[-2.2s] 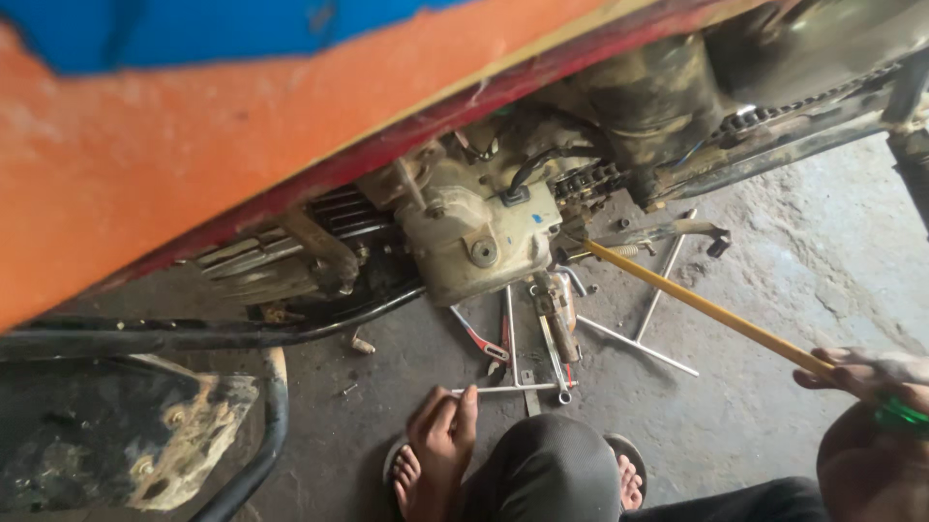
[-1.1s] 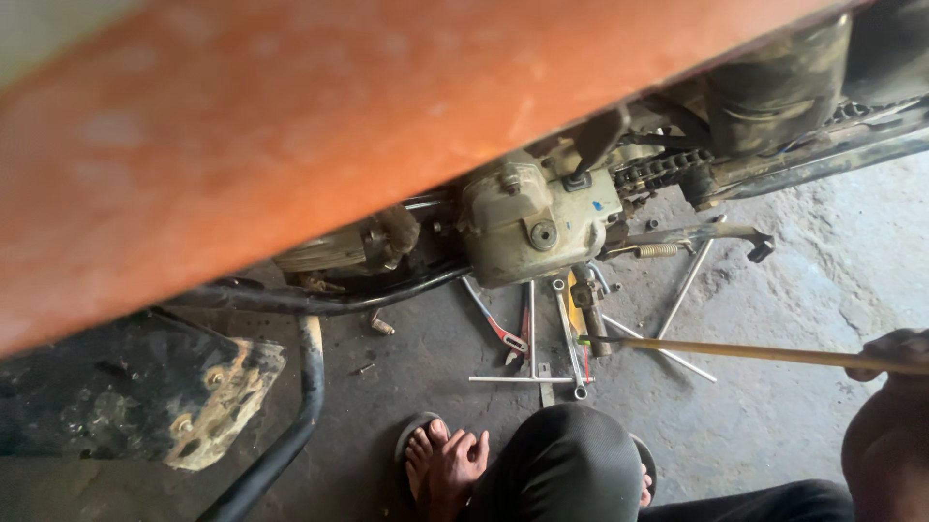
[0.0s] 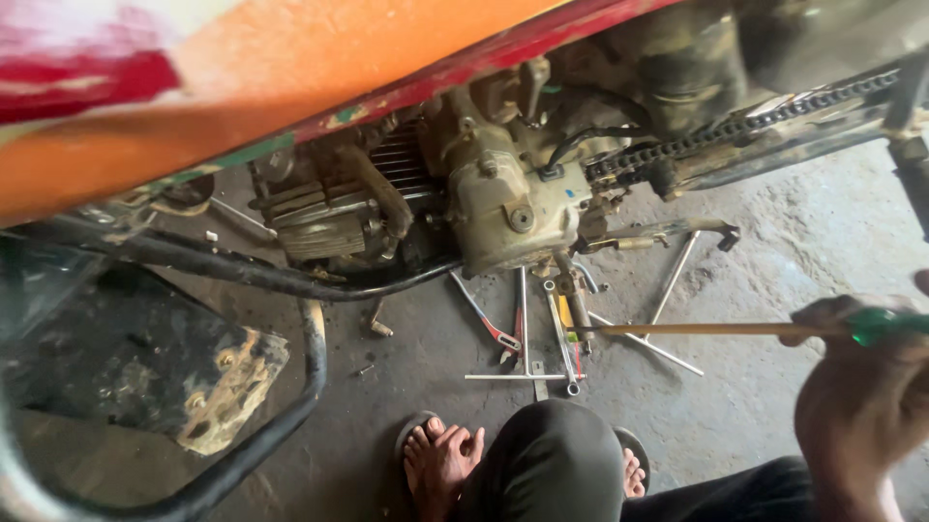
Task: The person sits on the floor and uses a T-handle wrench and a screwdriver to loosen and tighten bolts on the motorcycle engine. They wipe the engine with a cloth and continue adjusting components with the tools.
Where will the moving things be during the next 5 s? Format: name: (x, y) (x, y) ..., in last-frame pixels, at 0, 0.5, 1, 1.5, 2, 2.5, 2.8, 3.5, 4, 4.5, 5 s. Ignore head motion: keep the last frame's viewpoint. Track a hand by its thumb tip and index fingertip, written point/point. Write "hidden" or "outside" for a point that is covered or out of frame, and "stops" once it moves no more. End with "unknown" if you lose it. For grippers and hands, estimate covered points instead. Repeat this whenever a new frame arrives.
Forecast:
long yellow screwdriver with green handle: (777, 329) (770, 297) (666, 317) (642, 425) (648, 409) (669, 422) (687, 422) (668, 421) (675, 418) (676, 425) (679, 434)
left hand: (479, 432)/(462, 446) (457, 429)/(449, 427) (412, 237)/(417, 233) (313, 140)/(269, 91) (270, 141)/(244, 89) (322, 132)/(254, 77) (335, 124)/(317, 115) (333, 133)/(356, 138) (320, 135)/(321, 81) (327, 124)/(303, 72) (309, 130)/(326, 82)
right hand: (904, 347)/(877, 317) (843, 318)/(859, 275) (695, 342)/(716, 295) outside/(452, 507) outside/(460, 514) outside/(449, 504) outside/(446, 494) outside/(423, 494) outside/(427, 494) outside/(434, 486) outside/(431, 481)

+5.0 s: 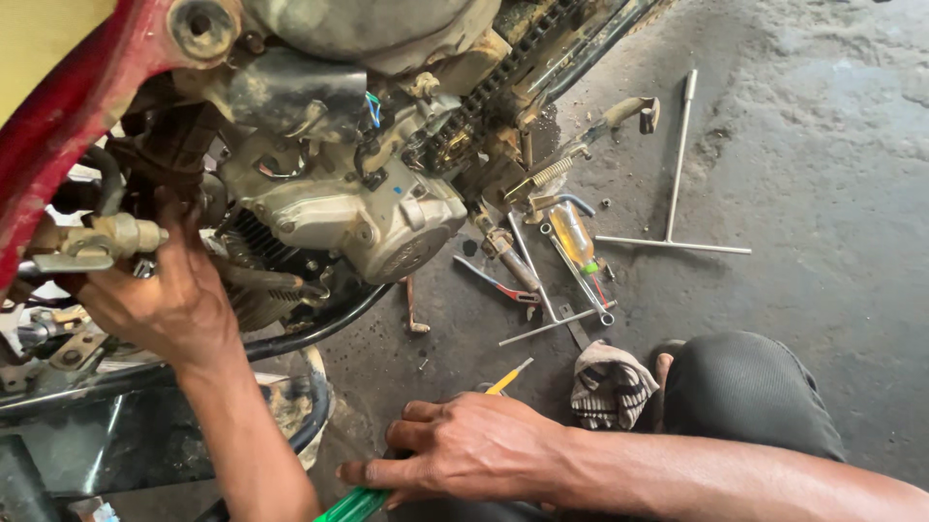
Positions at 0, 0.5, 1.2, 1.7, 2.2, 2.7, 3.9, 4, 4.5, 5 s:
long yellow screwdriver with green handle: (499, 386) (500, 385) (503, 385) (505, 382) (600, 302) (685, 218) stops
striped cloth rag: (611, 386) (611, 386) (611, 386) (611, 386) (611, 386) (600, 395) (556, 373) (562, 384) (548, 372) (475, 452)
left hand: (193, 239)/(166, 208) (203, 234)/(137, 204) (203, 234)/(153, 210) (181, 251)/(196, 225) (297, 344)/(282, 309) (450, 370)/(446, 341) (175, 185)/(164, 143) (177, 187)/(179, 143) (183, 180)/(170, 149) (272, 414)/(228, 442)
right hand: (396, 512)/(343, 475) (394, 507)/(344, 473) (399, 508)/(346, 473) (399, 508)/(348, 471) (544, 350)/(528, 336) (590, 390)/(595, 377) (520, 384)/(527, 379) (527, 395)/(534, 387) (528, 409)/(532, 395) (460, 425)/(463, 384)

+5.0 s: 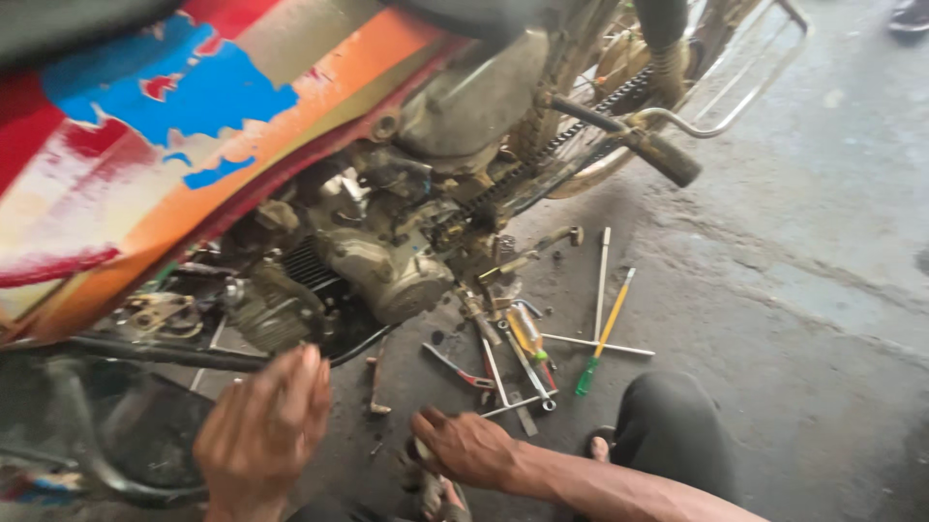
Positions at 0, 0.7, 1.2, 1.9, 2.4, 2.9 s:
striped cloth rag: (436, 479) (373, 430) (432, 356) (98, 184) outside outside
left hand: (314, 364)/(300, 356) (374, 427)/(350, 405) (383, 331)/(372, 325) (192, 256)/(269, 255) outside outside
right hand: (422, 464)/(427, 431) (383, 437)/(364, 381) (418, 336)/(429, 300) (69, 343)/(138, 166) unknown

